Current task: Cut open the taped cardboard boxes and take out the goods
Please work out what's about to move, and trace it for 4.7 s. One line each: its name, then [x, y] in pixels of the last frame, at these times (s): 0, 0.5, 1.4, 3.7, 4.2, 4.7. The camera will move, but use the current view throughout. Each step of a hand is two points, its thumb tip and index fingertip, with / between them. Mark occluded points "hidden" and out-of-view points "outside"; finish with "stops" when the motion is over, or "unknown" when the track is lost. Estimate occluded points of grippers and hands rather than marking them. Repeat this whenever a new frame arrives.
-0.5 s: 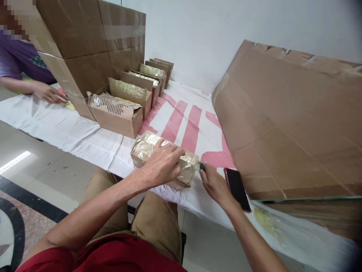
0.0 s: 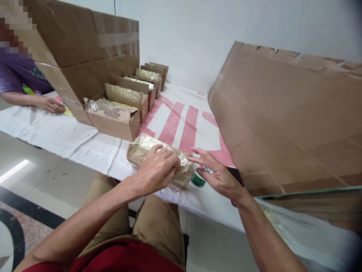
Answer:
empty taped cardboard box: [160, 162] [160, 166] [159, 171] [170, 156] stops
left hand: [171, 167]/[176, 170] [157, 198]/[165, 201] [142, 186]/[147, 186] unknown
right hand: [198, 168]/[187, 160] [181, 168]/[180, 156] [181, 155]/[174, 153] unknown

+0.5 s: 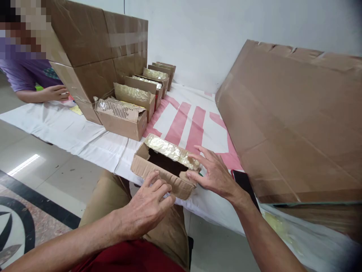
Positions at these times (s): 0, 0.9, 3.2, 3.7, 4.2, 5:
empty taped cardboard box: [166, 167] [164, 172] [176, 157] [176, 157] [176, 157] [173, 160]
left hand: [164, 199]/[172, 203] [149, 186]/[154, 186] unknown
right hand: [188, 169]/[187, 157] [189, 157]/[181, 154] unknown

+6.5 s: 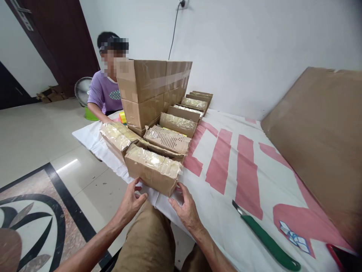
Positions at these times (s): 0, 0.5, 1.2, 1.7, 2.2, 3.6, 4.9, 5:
empty taped cardboard box: [154, 168] [157, 165] [159, 164] [166, 154] [169, 147] [166, 147] stops
taped cardboard snack box: [119, 140] [119, 140] [119, 140] [119, 140] [119, 140] [133, 167] [186, 200] [186, 200]
cardboard box with printed flap: [167, 141] [167, 141] [167, 141] [172, 133] [175, 128] stops
left hand: [146, 192]/[140, 178] [161, 184]/[150, 172] [166, 179]/[154, 170] [171, 166]/[161, 162] [172, 159]/[165, 154] [112, 163]/[111, 163] [174, 193]/[164, 176] [175, 193]/[166, 178]
right hand: [171, 198]/[176, 182] [173, 199]/[176, 180] [174, 198]/[177, 181] [173, 199]/[176, 183] [174, 199]/[174, 184] [152, 199]/[157, 177] outside/[248, 266] outside/[248, 266]

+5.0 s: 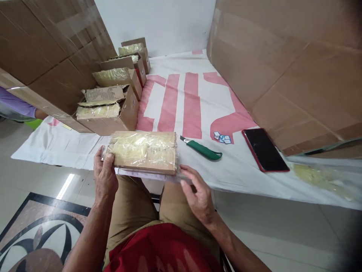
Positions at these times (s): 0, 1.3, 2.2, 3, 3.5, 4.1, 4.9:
green utility knife: [201, 149] [201, 149] [196, 147] [142, 135] [130, 132] [120, 136] [131, 137]
taped cardboard snack box: [142, 153] [139, 152] [147, 151] [140, 151] [132, 153] [136, 151] [137, 152]
left hand: [111, 153]/[106, 146] [112, 156]/[109, 149] [109, 153]/[109, 146] [118, 147]/[113, 133] [110, 148]/[111, 147] [118, 148]/[118, 138] [116, 151]/[111, 139]
right hand: [182, 180]/[178, 170] [236, 143]/[231, 145] [196, 153]/[194, 144] [146, 136]/[148, 135] [137, 134]/[139, 134] [126, 135]/[130, 138] [139, 136]/[143, 137]

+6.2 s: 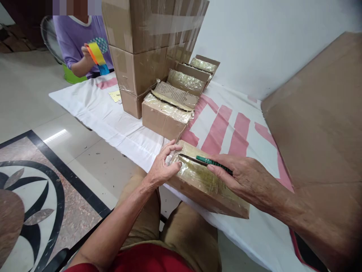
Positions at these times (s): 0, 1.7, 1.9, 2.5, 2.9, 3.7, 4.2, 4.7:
green utility knife: [207, 162] [299, 209] [243, 208] [253, 225] stops
taped cardboard snack box: [208, 180] [210, 183] [218, 190] [208, 173] [209, 176] [209, 172] [216, 173] [222, 178]
left hand: [180, 164]/[182, 150] [178, 163]/[177, 148] [179, 162]/[168, 152] [182, 163]/[168, 150] [186, 164]/[175, 145] [188, 164]/[178, 146] [181, 167]/[174, 147] [187, 174]/[191, 164]
right hand: [211, 163]/[204, 165] [298, 213]/[283, 214] [242, 209]/[238, 201] [256, 169]/[240, 163] [215, 171]/[210, 159] [212, 138]/[214, 135] [224, 182]/[222, 179] [216, 209]/[217, 210]

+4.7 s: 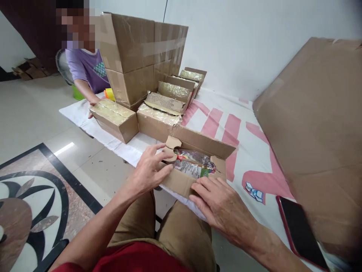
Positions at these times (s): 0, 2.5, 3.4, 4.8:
taped cardboard snack box: [195, 165] [214, 151] stops
red and clear bag of rice crackers: [193, 164] [172, 151] [145, 121] [149, 135]
left hand: [168, 164]/[171, 155] [130, 174]/[136, 143] [106, 129]/[105, 115] [118, 132]/[117, 119]

